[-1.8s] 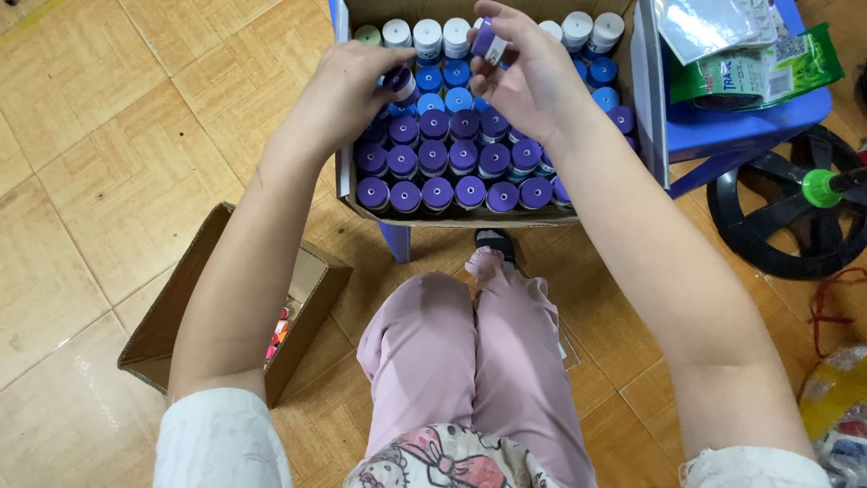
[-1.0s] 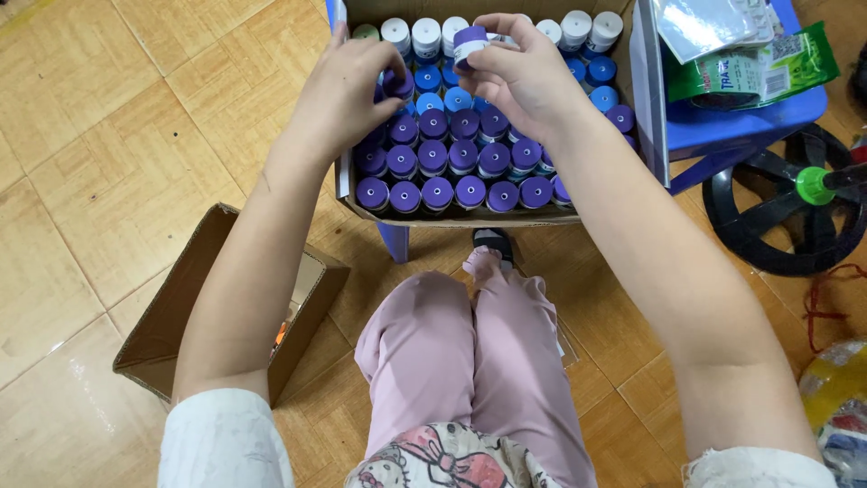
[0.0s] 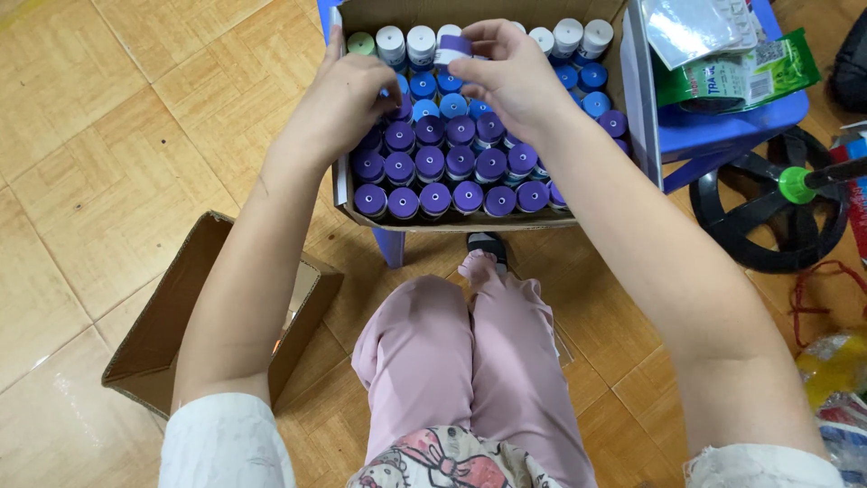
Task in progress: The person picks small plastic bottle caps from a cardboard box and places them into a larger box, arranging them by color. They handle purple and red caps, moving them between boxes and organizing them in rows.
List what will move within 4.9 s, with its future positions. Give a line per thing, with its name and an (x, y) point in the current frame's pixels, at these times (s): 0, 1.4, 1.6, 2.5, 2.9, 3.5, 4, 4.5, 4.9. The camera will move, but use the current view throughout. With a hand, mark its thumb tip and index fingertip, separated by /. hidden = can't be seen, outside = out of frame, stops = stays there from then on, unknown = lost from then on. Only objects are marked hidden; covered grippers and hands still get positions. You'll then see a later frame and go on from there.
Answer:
purple cap with white band: (452, 54) (410, 55) (411, 64) hidden hidden hidden hidden hidden hidden
bunch of red caps: hidden hidden hidden hidden hidden (224, 357) (224, 357) (224, 367) (198, 392)
left hand: (390, 104)/(393, 97) (351, 71)/(367, 43) (352, 72)/(368, 43) (135, 207)/(141, 193) (182, 382)/(183, 376) (247, 361)/(213, 358) (255, 359)/(231, 350) (243, 363)/(230, 365) (209, 390)/(204, 392)
right hand: (455, 63)/(462, 33) (402, 72)/(396, 43) (407, 75)/(410, 51) unknown

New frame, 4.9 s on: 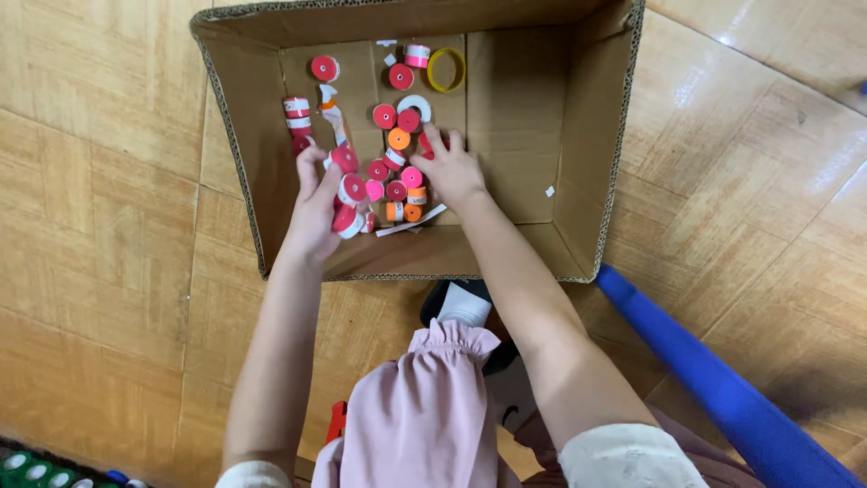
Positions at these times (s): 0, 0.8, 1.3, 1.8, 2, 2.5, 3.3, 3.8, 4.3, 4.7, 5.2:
bunch of red caps: (348, 190) outside hidden hidden hidden hidden outside hidden hidden hidden hidden
left hand: (338, 166)/(330, 156) (681, 300)/(667, 225) unknown
right hand: (441, 191)/(413, 159) outside unknown

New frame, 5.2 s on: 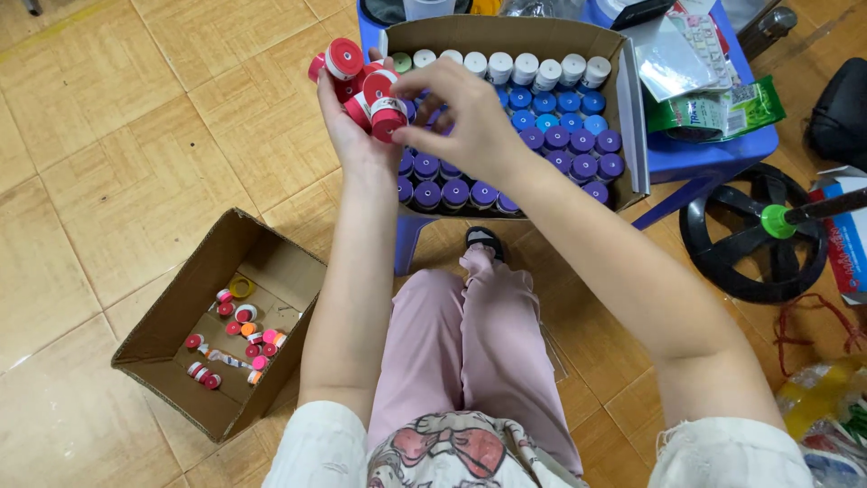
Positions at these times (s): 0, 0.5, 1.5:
red cap with white band: (389, 119) (424, 70) (456, 113)
right hand: (401, 128)/(399, 87) (435, 94)/(428, 51) (461, 109)/(474, 107)

